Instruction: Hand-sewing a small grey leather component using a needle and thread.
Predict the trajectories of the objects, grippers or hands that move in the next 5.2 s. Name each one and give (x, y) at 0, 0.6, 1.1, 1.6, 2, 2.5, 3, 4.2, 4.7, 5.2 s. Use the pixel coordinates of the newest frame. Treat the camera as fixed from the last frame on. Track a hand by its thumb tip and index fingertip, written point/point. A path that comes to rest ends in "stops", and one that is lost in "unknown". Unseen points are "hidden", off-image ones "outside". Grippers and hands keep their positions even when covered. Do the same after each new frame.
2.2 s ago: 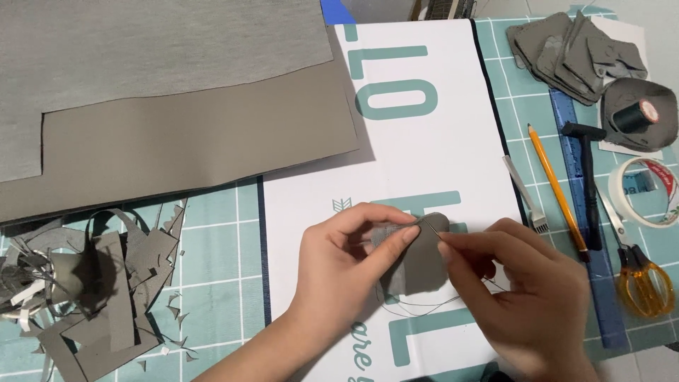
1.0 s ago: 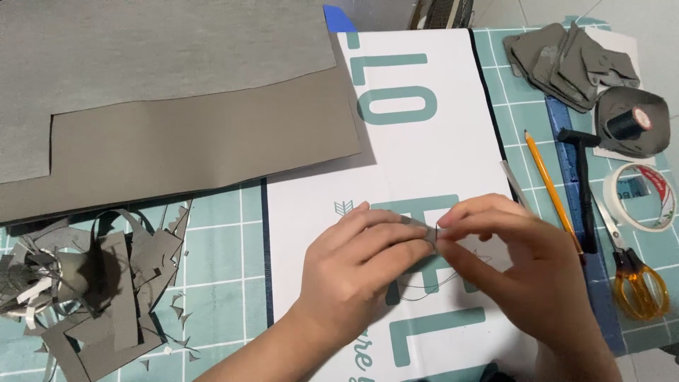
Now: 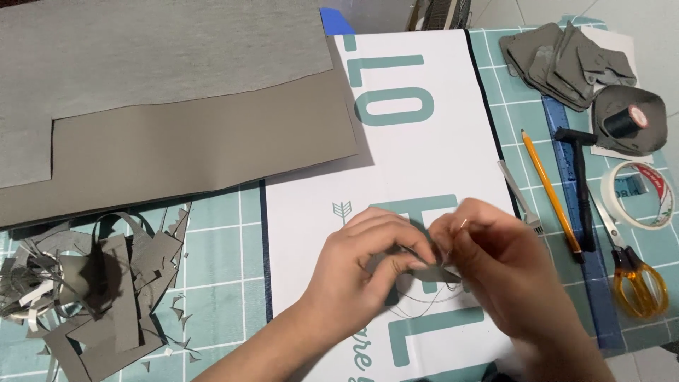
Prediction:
small grey leather piece: (426, 265) (431, 264) (437, 288) (441, 290) (432, 284) (426, 280) (440, 232) (450, 222) (451, 279) (424, 251)
sewing needle with dark thread: (460, 228) (446, 259) (497, 218) (538, 186) (601, 189) (581, 194) (471, 228) (481, 225) (492, 256) (458, 256)
left hand: (414, 252)/(428, 262) (399, 247)/(431, 269) (431, 268)/(436, 286) (435, 260)/(445, 253) (422, 244)/(437, 244) (415, 236)/(430, 240) (420, 241)/(408, 240) (416, 251)/(418, 255) (353, 205)/(406, 196) (406, 231)/(409, 245)
right hand: (450, 236)/(448, 249) (442, 257)/(459, 260) (469, 234)/(474, 245) (522, 210)/(530, 204) (589, 182)/(623, 172) (562, 203)/(559, 206) (468, 239)/(464, 237) (478, 230)/(480, 259) (490, 260)/(487, 277) (445, 270)/(477, 283)

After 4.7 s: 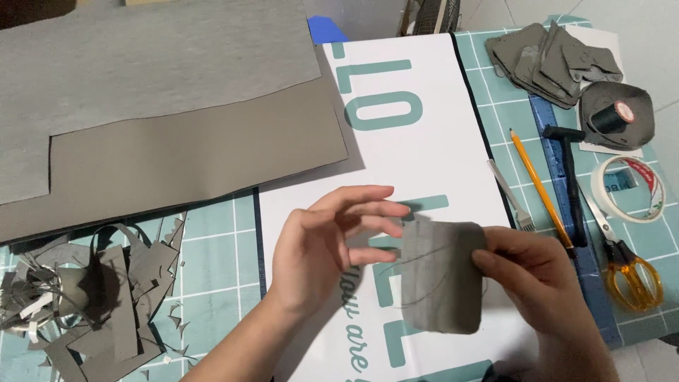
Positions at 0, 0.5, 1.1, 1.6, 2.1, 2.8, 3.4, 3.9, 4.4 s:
small grey leather piece: (442, 277) (413, 250) (411, 272) (405, 245) (413, 261) (429, 309) (426, 312) (422, 294) (414, 305)
sewing needle with dark thread: (481, 253) (449, 254) (483, 220) (444, 257) (465, 235) (565, 176) (592, 171) (615, 167) (444, 277)
left hand: (341, 207)/(393, 196) (395, 231)/(398, 244) (398, 248)/(404, 248) (391, 232)/(388, 243) (402, 237)/(421, 232) (431, 289)/(428, 272) (430, 291)/(428, 274) (423, 277)/(388, 245) (429, 276)/(449, 246)
right hand: (479, 257)/(477, 274) (437, 268)/(468, 280) (486, 224)/(492, 249) (440, 272)/(453, 279) (479, 230)/(493, 268) (576, 161)/(574, 175) unknown

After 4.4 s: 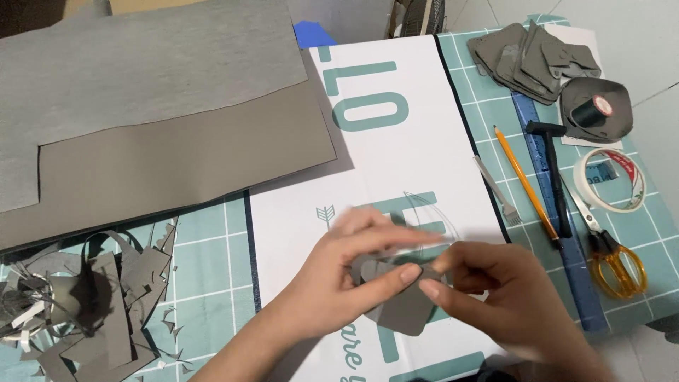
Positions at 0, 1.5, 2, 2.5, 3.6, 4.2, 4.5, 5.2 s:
small grey leather piece: (401, 297) (390, 266) (392, 267) (389, 255) (390, 273) (343, 288) stops
sewing needle with dark thread: (433, 272) (409, 236) (411, 236) (407, 231) (447, 220) (383, 254) stops
left hand: (414, 269)/(434, 239) (385, 232)/(386, 239) (385, 232)/(388, 239) (383, 239)/(394, 230) (382, 230)/(387, 236) (372, 251)/(372, 267) (374, 253)/(372, 265) (379, 236)/(385, 273)
right hand: (429, 287)/(440, 289) (423, 246)/(434, 247) (421, 245)/(431, 250) (417, 241)/(424, 244) (455, 237)/(461, 230) (395, 258)/(396, 261) (398, 260)/(400, 258) (399, 260)/(400, 257)

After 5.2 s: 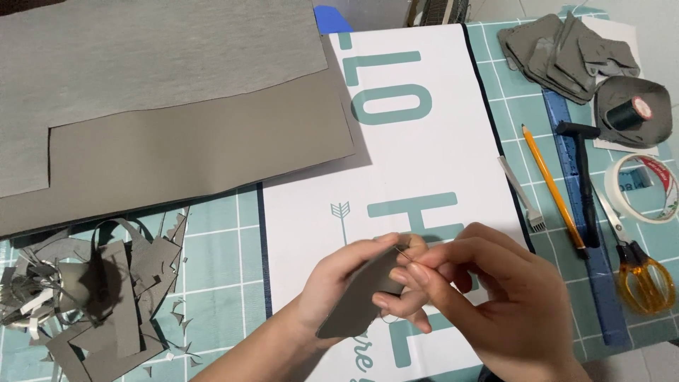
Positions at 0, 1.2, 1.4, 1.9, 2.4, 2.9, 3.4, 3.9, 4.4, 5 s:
small grey leather piece: (363, 294) (383, 314) (386, 308) (397, 298) (395, 295) (399, 284) (401, 285) (413, 288) (411, 284) (423, 282)
sewing needle with dark thread: (404, 256) (429, 266) (434, 266) (429, 253) (423, 248) (416, 243) (417, 240) (429, 248) (426, 250) (458, 244)
left hand: (401, 238)/(407, 278) (429, 288)/(438, 286) (415, 275)/(438, 276) (418, 251)/(412, 270) (415, 244)/(407, 261) (407, 242)/(407, 252) (410, 240)/(408, 255) (424, 245)/(410, 260) (420, 246)/(414, 260) (428, 249)/(432, 253)
right hand: (421, 265)/(423, 262) (435, 270)/(437, 273) (439, 267)/(437, 267) (441, 249)/(440, 258) (435, 249)/(434, 249) (430, 247)/(420, 241) (429, 251)/(417, 240) (439, 244)/(431, 245) (425, 254)/(434, 253) (459, 245)/(458, 246)

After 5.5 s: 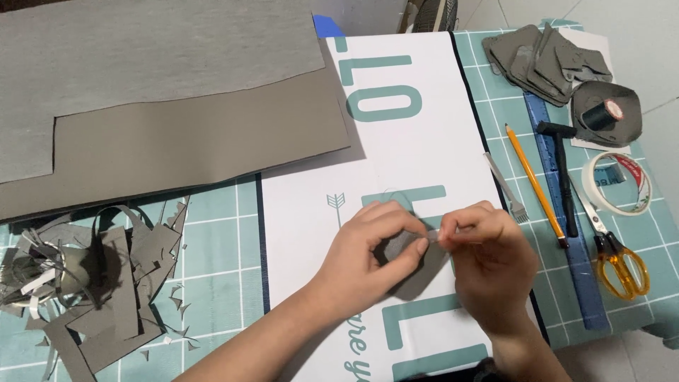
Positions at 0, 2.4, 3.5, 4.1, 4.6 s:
small grey leather piece: (405, 255) (393, 227) (385, 240) stops
sewing needle with dark thread: (454, 230) hidden (438, 231) (427, 216) (421, 217)
left hand: (423, 242)/(425, 246) (377, 192)/(374, 199) (392, 205)/(393, 204) (396, 208)/(397, 202) (397, 208)/(399, 203)

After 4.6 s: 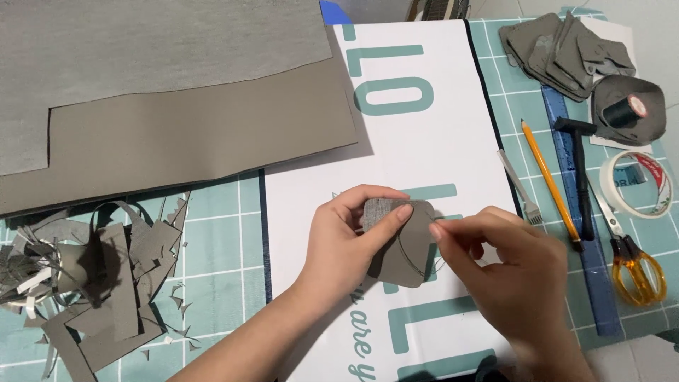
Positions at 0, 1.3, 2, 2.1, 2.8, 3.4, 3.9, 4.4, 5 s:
small grey leather piece: (399, 242) (405, 225) (381, 221) (381, 220) (396, 218) (404, 227) (401, 217) (418, 227) (417, 255)
sewing needle with dark thread: (432, 221) (423, 214) (417, 217) (415, 217) (420, 209) (428, 205) (421, 207) (443, 226) (444, 241)
left hand: (407, 210)/(409, 204) (409, 221)/(415, 216) (392, 225)/(412, 223) (392, 226)/(410, 225) (407, 223)/(416, 216) (407, 223)/(422, 225) (410, 225)/(422, 230) (426, 236)/(431, 239) (420, 233)/(432, 241)
right hand: (437, 234)/(441, 229) (427, 225)/(423, 214) (425, 228)/(419, 220) (424, 228)/(418, 220) (425, 233)/(421, 226) (431, 241)/(424, 236) (437, 239)/(435, 229) (445, 227)/(447, 224) (456, 217)/(462, 223)

